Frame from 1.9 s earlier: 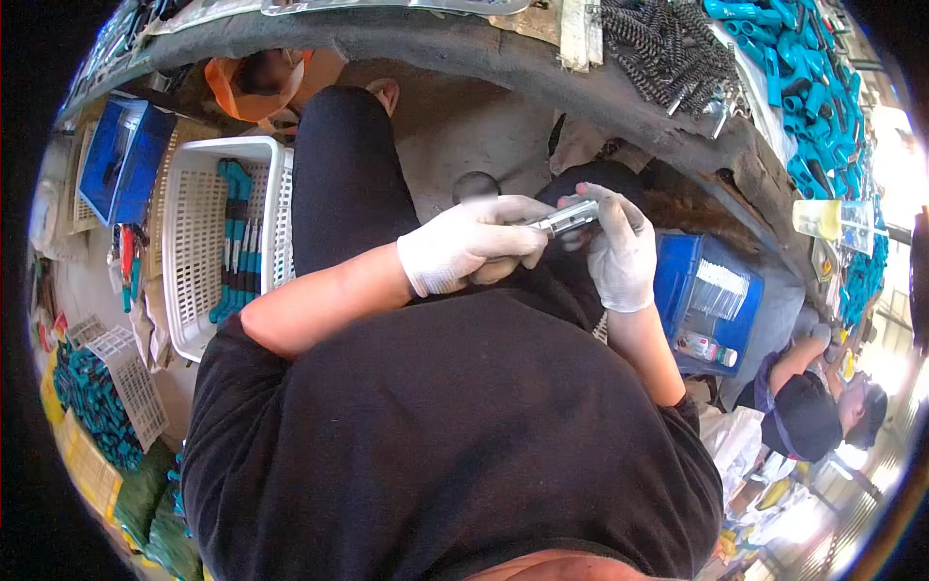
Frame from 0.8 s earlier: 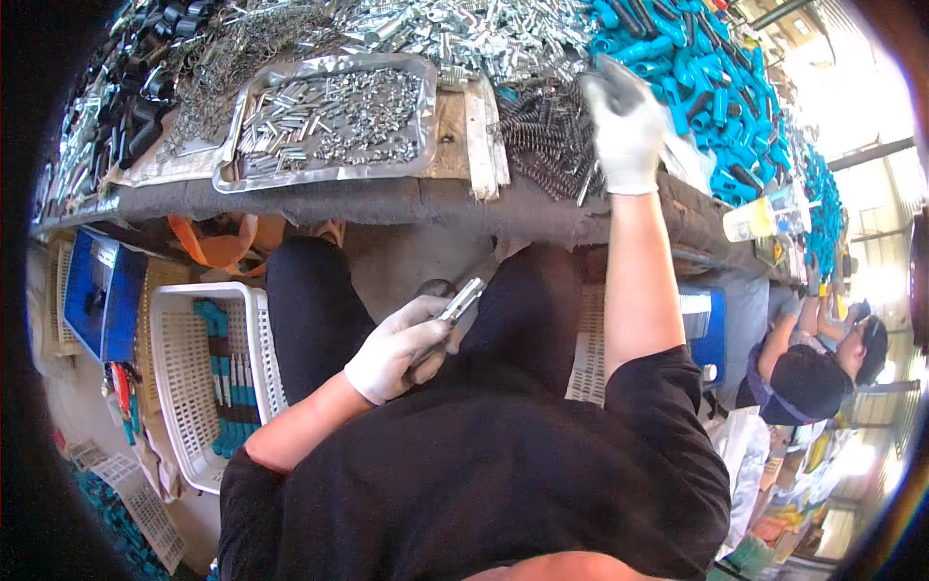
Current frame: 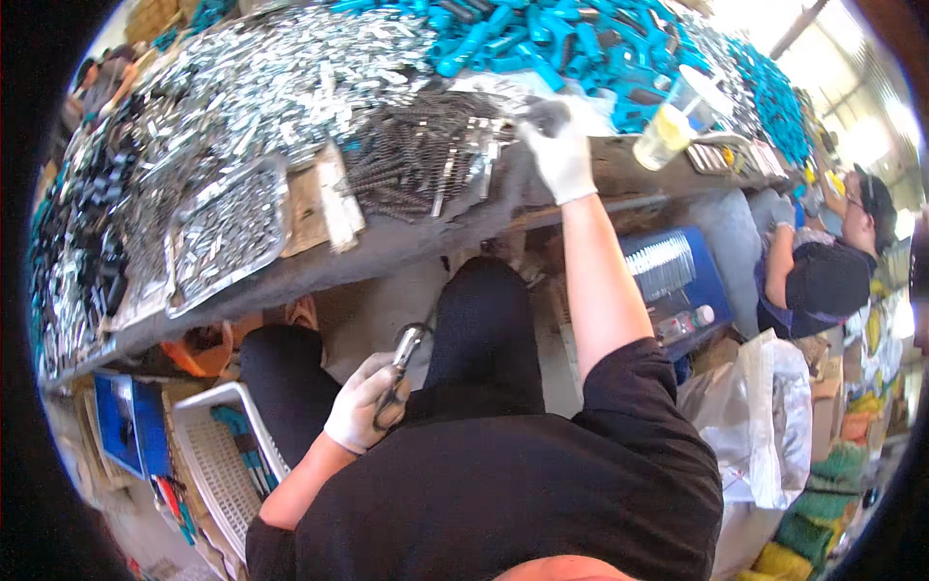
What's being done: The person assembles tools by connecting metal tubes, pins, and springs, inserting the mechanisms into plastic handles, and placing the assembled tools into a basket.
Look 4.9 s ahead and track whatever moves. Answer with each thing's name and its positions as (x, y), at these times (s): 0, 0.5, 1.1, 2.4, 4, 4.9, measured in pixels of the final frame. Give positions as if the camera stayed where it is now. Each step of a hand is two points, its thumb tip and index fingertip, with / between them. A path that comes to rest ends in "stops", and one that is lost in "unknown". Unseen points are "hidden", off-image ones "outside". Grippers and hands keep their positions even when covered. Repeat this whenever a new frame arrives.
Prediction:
metal tube mechanism with black lever: (402, 356) (397, 348) (399, 339) stops
left hand: (388, 368)/(403, 364) (383, 350)/(399, 353) (387, 339)/(396, 348) (384, 340)/(393, 347) stops
right hand: (520, 123)/(528, 111) (526, 131)/(542, 108) (529, 123)/(536, 113) (513, 134)/(525, 114) (535, 114)/(550, 114) (529, 112)/(548, 120)

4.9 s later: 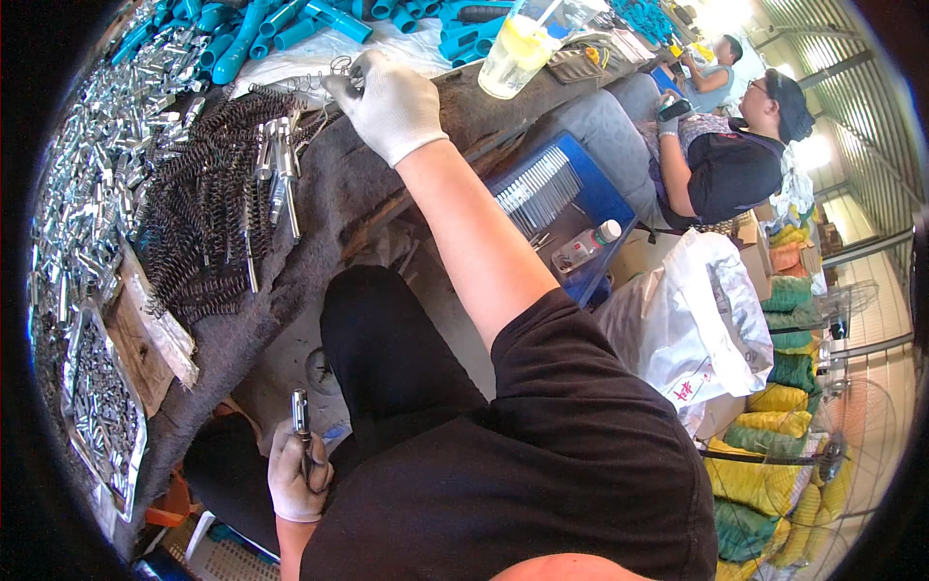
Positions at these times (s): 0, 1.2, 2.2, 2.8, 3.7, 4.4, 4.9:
metal tube mechanism with black lever: (300, 421) (298, 421) (301, 423) (299, 424) (299, 421) (306, 419) (329, 435)
thin coil spring: (340, 71) (340, 68) (361, 77) (354, 69) (347, 55) (321, 232) (332, 393)
left hand: (292, 433)/(305, 430) (288, 434)/(302, 431) (290, 437)/(303, 426) (289, 438)/(302, 428) (288, 435)/(302, 424) (300, 438)/(315, 426) (324, 454)/(343, 449)
right hand: (335, 82)/(363, 81) (341, 93)/(368, 65) (369, 92)/(399, 81) (356, 77)/(380, 71) (347, 69)/(373, 64) (390, 48)/(393, 44) (325, 375)/(327, 372)

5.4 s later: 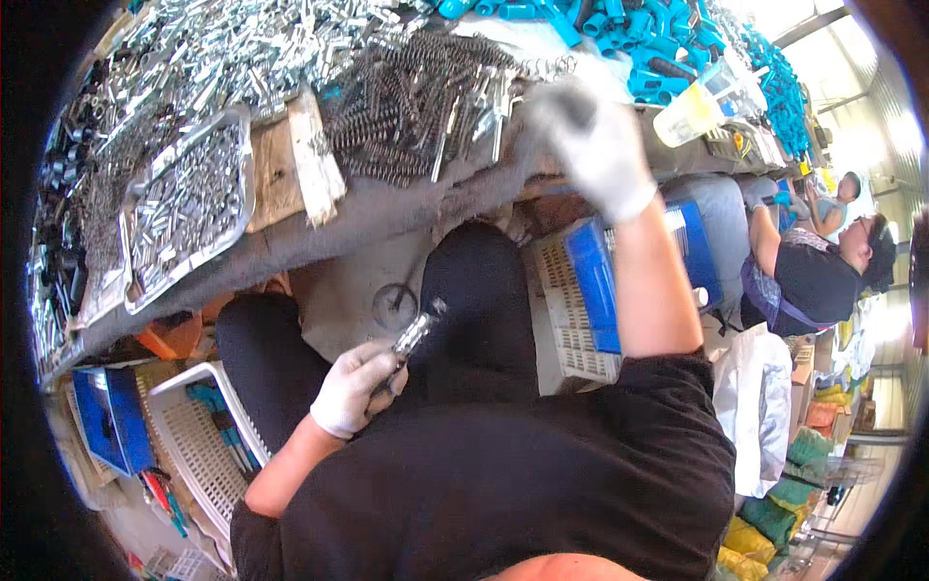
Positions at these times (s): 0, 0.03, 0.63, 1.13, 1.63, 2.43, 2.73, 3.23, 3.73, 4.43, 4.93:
metal tube mechanism with black lever: (405, 346) (407, 342) (400, 317) (416, 332) (421, 390) hidden hidden hidden hidden hidden hidden
thin coil spring: (434, 311) (437, 308) (423, 280) (444, 293) hidden hidden hidden hidden hidden hidden hidden
teal plastic handle: hidden hidden hidden (529, 193) (469, 338) (416, 388) (358, 358) (327, 350) (323, 360) (405, 353) (431, 348)
left hand: (393, 355)/(403, 372) (395, 353)/(403, 370) (385, 326)/(398, 330) (400, 341)/(414, 359) (428, 379)/(437, 388) (413, 386)/(431, 393) (358, 369)/(376, 383) (323, 365)/(345, 369) (318, 377)/(345, 362) (394, 364)/(403, 348) (423, 366)/(429, 353)
right hand: (533, 115)/(532, 103) (563, 73)/(561, 65) (561, 22)/(569, 22) (541, 169)/(544, 126) (477, 314)/(483, 299) (409, 329)/(422, 334) (218, 204)/(218, 190) (207, 167)/(207, 157) (258, 282)/(257, 266) (410, 370)/(418, 362) (433, 362)/(441, 289)

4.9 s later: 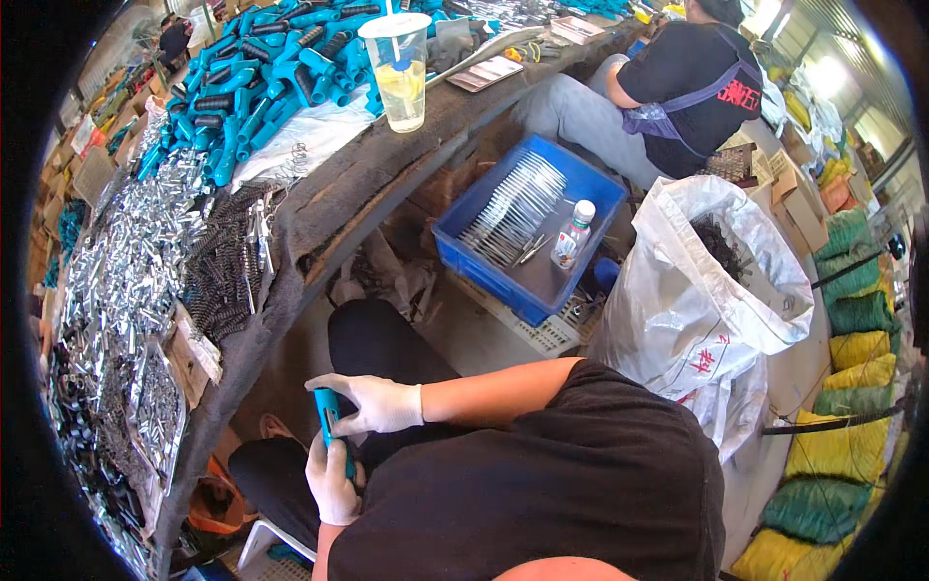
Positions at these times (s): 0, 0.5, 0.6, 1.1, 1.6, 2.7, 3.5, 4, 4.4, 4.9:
metal tube mechanism with black lever: hidden (340, 466) (336, 478) (290, 481) (290, 488) hidden hidden hidden hidden hidden
teal plastic handle: (332, 426) (317, 407) (306, 412) (250, 430) (249, 438) (258, 440) (268, 430) (256, 442) (254, 444) (262, 446)
left hand: (333, 442)/(340, 430) (314, 439)/(344, 450) (305, 442)/(335, 450) (257, 456)/(283, 451) (258, 466)/(281, 454) (290, 465)/(283, 448) (295, 464)/(286, 440) (271, 466)/(261, 437) stops
right hand: (336, 435)/(313, 382) (320, 416)/(294, 371) (309, 418)/(281, 372) (172, 370)/(168, 365) (181, 375)/(179, 366) (268, 449)/(261, 441) (259, 431)/(240, 389) (187, 386)/(185, 380) (183, 381)/(182, 370) (183, 342)/(185, 331)

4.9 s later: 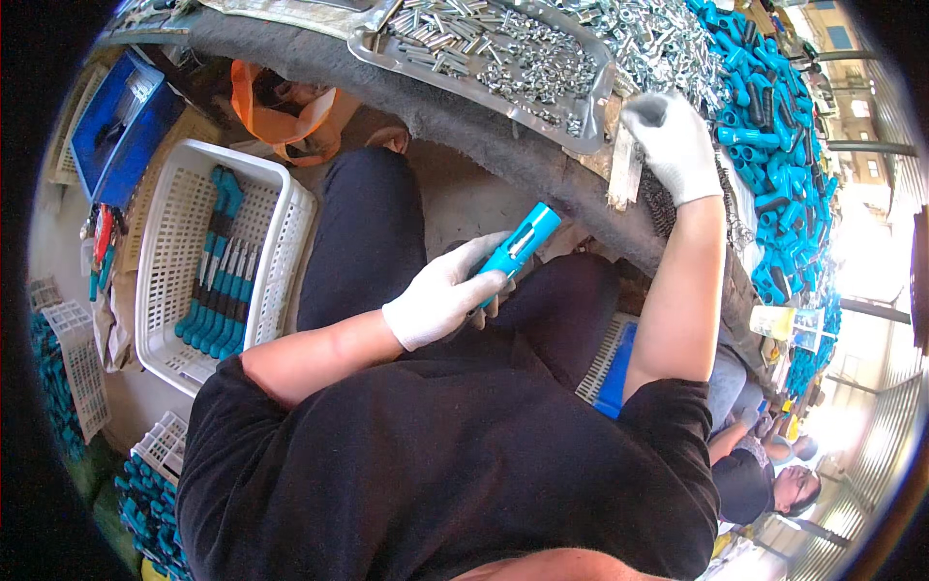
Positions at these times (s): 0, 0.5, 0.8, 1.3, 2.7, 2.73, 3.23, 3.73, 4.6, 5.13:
teal plastic handle: (517, 248) (517, 246) (514, 246) (519, 249) (495, 245) (494, 245) (491, 247) (509, 246) stops
left hand: (505, 280)/(509, 241) (504, 279)/(509, 241) (503, 278)/(509, 241) (505, 281)/(512, 244) (484, 271)/(495, 234) (482, 270)/(494, 234) (482, 269)/(491, 233) (499, 273)/(504, 241) (497, 272)/(503, 239) (497, 271)/(500, 234)
right hand: (623, 120)/(626, 116) (577, 94)/(582, 90) (614, 100)/(621, 96) (577, 92)/(581, 86) (528, 102)/(527, 100) (526, 102)/(525, 101) (523, 103)/(518, 101) (572, 114)/(569, 109) (563, 120)/(564, 115) (602, 88)/(604, 85)

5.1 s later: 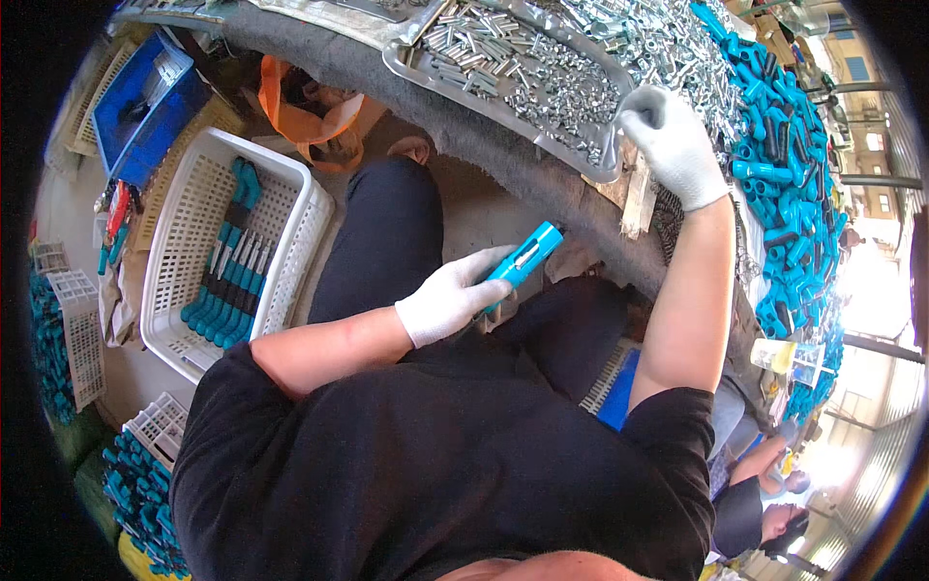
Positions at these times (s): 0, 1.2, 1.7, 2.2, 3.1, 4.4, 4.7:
teal plastic handle: (521, 261) (520, 261) (519, 260) (519, 263) (517, 267) (517, 260) (494, 246)
left hand: (508, 288)/(514, 253) (507, 288)/(516, 256) (508, 287)/(517, 256) (506, 294)/(515, 265) (506, 294)/(512, 261) (500, 287)/(510, 258) (482, 265)/(493, 243)
right hand: (624, 118)/(625, 114) (637, 143)/(643, 144) (655, 140)/(644, 134) (592, 125)/(596, 120) (638, 148)/(632, 139) (593, 122)/(593, 111) (533, 81)/(541, 74)

